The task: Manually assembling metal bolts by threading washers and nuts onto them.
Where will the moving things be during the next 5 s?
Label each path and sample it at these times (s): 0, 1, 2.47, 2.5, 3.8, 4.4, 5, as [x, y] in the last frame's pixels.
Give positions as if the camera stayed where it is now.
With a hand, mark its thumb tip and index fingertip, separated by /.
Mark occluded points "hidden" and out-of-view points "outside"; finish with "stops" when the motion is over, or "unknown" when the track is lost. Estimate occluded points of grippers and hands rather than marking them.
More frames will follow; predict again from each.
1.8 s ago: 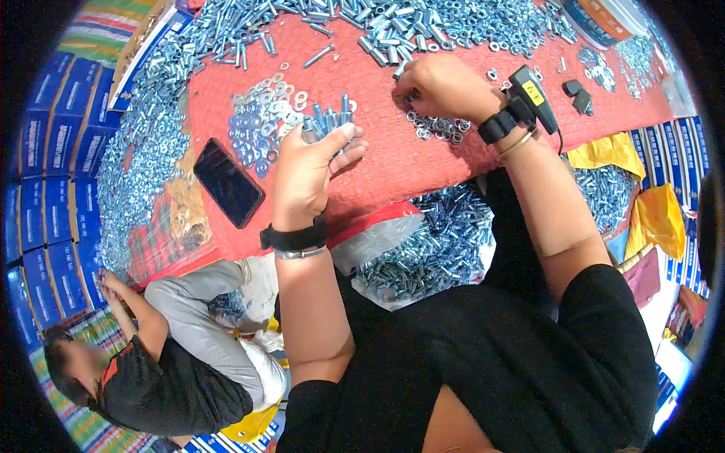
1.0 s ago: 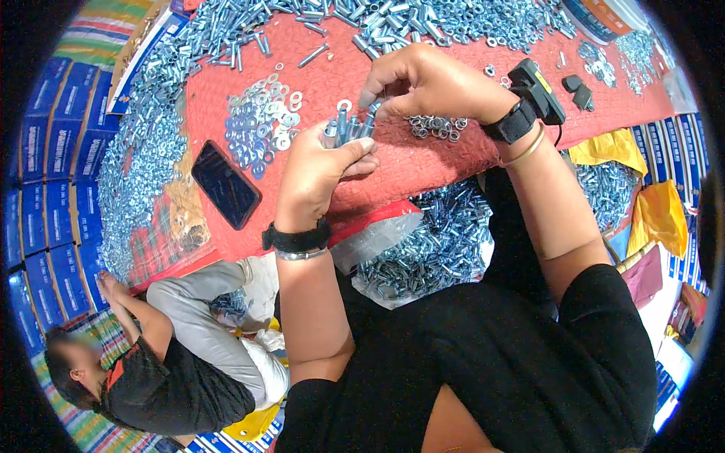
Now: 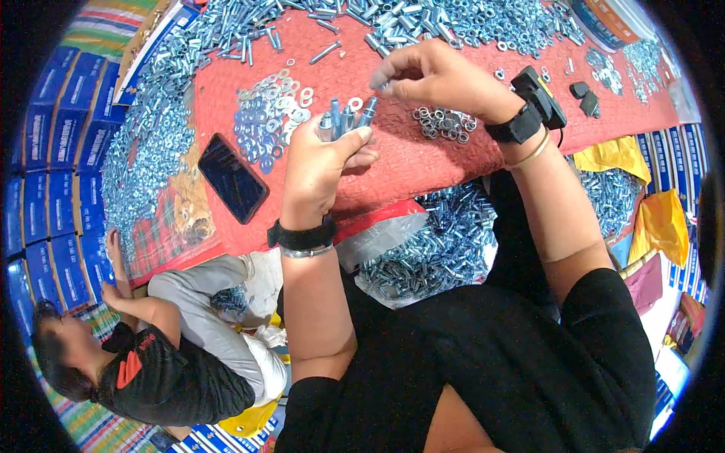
bunch of steel sleeve bolts: [347, 119] [333, 129] [312, 135] [311, 135] [272, 133] [305, 138] [322, 142]
left hand: [364, 129]/[362, 127] [351, 137]/[349, 134] [331, 143]/[328, 137] [330, 142]/[327, 136] [286, 136]/[294, 124] [322, 148]/[320, 136] [344, 154]/[341, 140]
right hand: [387, 91]/[376, 84] [374, 118]/[357, 107] [346, 103]/[338, 96] [340, 107]/[332, 99] [348, 141]/[346, 127] [338, 110]/[334, 107] [341, 141]/[338, 124]

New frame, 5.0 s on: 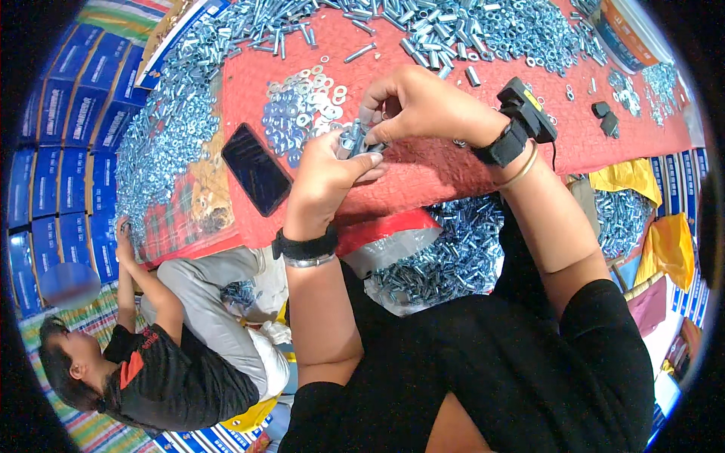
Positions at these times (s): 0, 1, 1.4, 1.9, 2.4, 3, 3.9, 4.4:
bunch of steel sleeve bolts: [356, 140] [360, 137] [364, 133] [363, 134] [340, 135] [344, 133] [346, 130] [327, 133]
left hand: [377, 154]/[374, 140] [380, 155]/[379, 136] [382, 148]/[379, 126] [380, 151]/[378, 132] [355, 145]/[356, 133] [358, 143]/[361, 128] [363, 138]/[360, 118] [340, 140]/[340, 124]
right hand: [376, 140]/[373, 124] [378, 137]/[373, 125] [378, 121]/[375, 116] [371, 115]/[368, 114] [365, 89]/[358, 82] [361, 88]/[357, 82] [352, 99]/[334, 94] [445, 48]/[438, 40]

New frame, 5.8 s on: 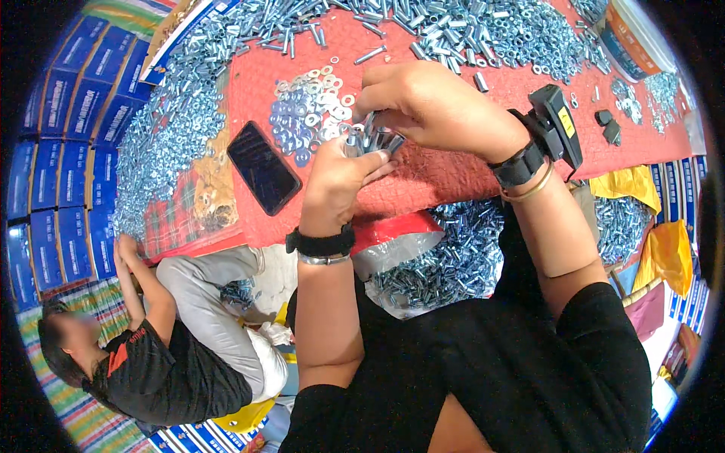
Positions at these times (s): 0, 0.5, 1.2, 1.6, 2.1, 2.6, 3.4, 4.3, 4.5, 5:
bunch of steel sleeve bolts: [372, 140] [365, 140] [360, 148] [379, 129] [376, 136] [370, 139] [359, 145] [383, 126] [381, 131] [386, 127]
left hand: [384, 151]/[381, 130] [383, 151]/[384, 130] [384, 162]/[388, 144] [395, 141]/[395, 122] [395, 146]/[395, 126] [392, 150]/[388, 130] [379, 155]/[379, 131] [399, 148]/[394, 109] [395, 138]/[395, 117] [398, 133]/[402, 111]
right hand: [386, 119]/[368, 111] [373, 130]/[345, 113] [362, 150]/[345, 132] [390, 98]/[385, 85] [372, 122]/[367, 114] [384, 133]/[373, 121] [372, 136]/[369, 123] [379, 99]/[378, 97] [375, 110]/[373, 108] [374, 107]/[374, 104]

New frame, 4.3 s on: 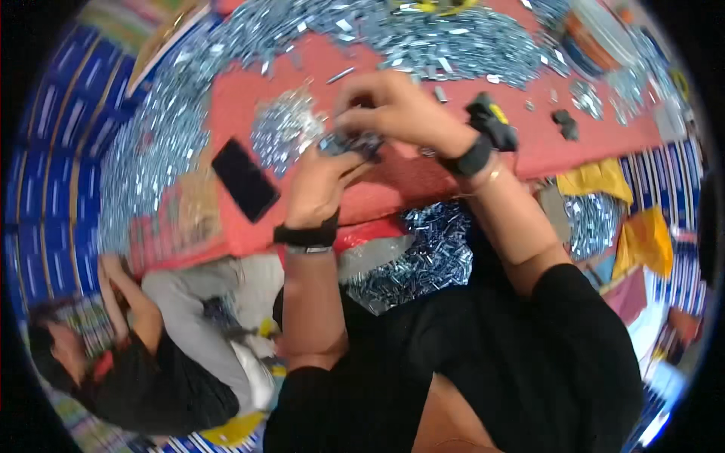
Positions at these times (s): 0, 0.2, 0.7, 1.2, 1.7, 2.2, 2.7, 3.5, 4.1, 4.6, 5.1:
bunch of steel sleeve bolts: [349, 144] [348, 148] [352, 144] [349, 148] [350, 148] [342, 147] [305, 139] [304, 137] [301, 133] [301, 130] [310, 132]
single steel sleeve bolt: hidden hidden [340, 137] [336, 145] [336, 136] [342, 105] [363, 128] [351, 124] [347, 124] [337, 127] [328, 133]
left hand: [364, 162]/[358, 128] [360, 153]/[360, 135] [362, 148]/[365, 129] [368, 155]/[370, 136] [366, 151]/[366, 140] [355, 150]/[361, 139] [310, 141]/[319, 127] [306, 138]/[313, 128] [303, 136]/[310, 126] [305, 131]/[308, 118] [313, 130]/[314, 117]
right hand: [345, 120]/[344, 118] [341, 130]/[340, 128] [340, 127]/[341, 124] [340, 134]/[339, 132] [338, 118]/[337, 115] [356, 86]/[351, 85] [365, 116]/[369, 112] [354, 117]/[359, 114] [354, 102]/[356, 106] [352, 99]/[351, 104] [333, 108]/[332, 106]

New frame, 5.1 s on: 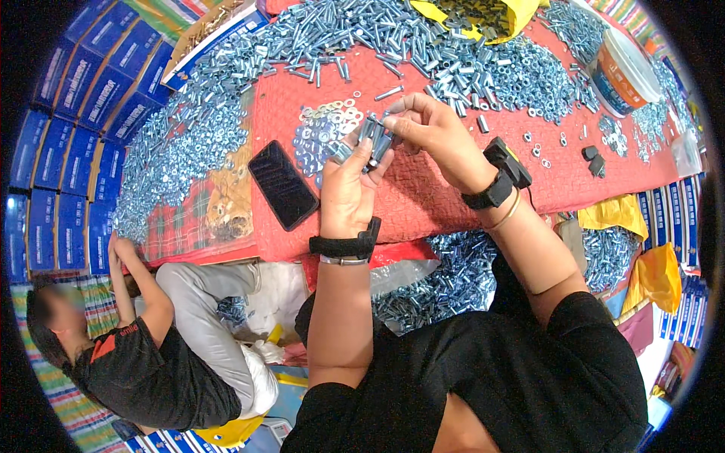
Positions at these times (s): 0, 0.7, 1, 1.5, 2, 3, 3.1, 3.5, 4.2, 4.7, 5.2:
bunch of steel sleeve bolts: [362, 142] [375, 141] [375, 140] [374, 144] [373, 137] [362, 144] [360, 144] [363, 144] [376, 152] [381, 155] [387, 152]
left hand: [366, 140]/[367, 127] [380, 144]/[380, 130] [377, 145]/[376, 129] [378, 142]/[381, 128] [364, 143]/[372, 134] [362, 143]/[366, 135] [362, 143]/[366, 134] [366, 144]/[368, 134] [390, 153]/[386, 136] [391, 157]/[389, 141] [395, 155]/[395, 139]
right hand: [391, 121]/[388, 119] [399, 123]/[394, 120] [399, 126]/[396, 122] [397, 124]/[392, 119] [447, 111]/[448, 103] [395, 130]/[392, 123] [394, 131]/[391, 124] [399, 124]/[396, 118] [394, 141]/[384, 127] [395, 143]/[389, 128] [400, 132]/[395, 133]

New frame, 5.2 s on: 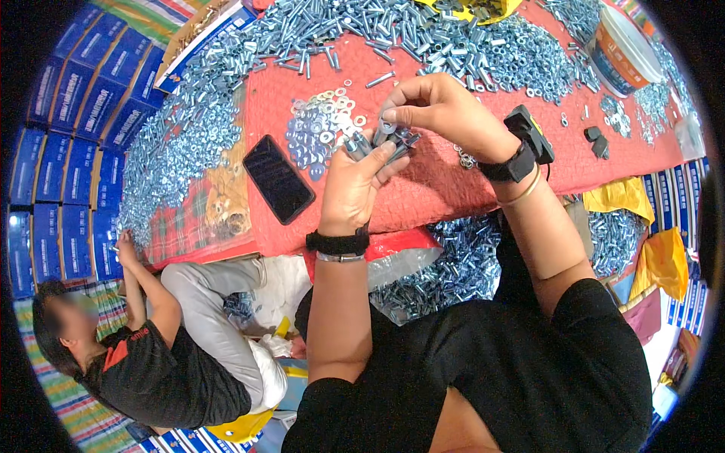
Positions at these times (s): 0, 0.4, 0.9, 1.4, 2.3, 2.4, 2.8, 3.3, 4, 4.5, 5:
bunch of steel sleeve bolts: [378, 140] [384, 144] [382, 146] [378, 145] [377, 149] [375, 149] [377, 152] [369, 147] [360, 140] [362, 140] [366, 143]
left hand: [387, 143]/[386, 127] [391, 146]/[389, 133] [392, 147]/[392, 127] [389, 145]/[390, 130] [392, 148]/[391, 131] [392, 149]/[391, 132] [395, 153]/[394, 135] [384, 145]/[382, 128] [365, 137]/[367, 126] [366, 141]/[369, 128] [373, 145]/[374, 130]

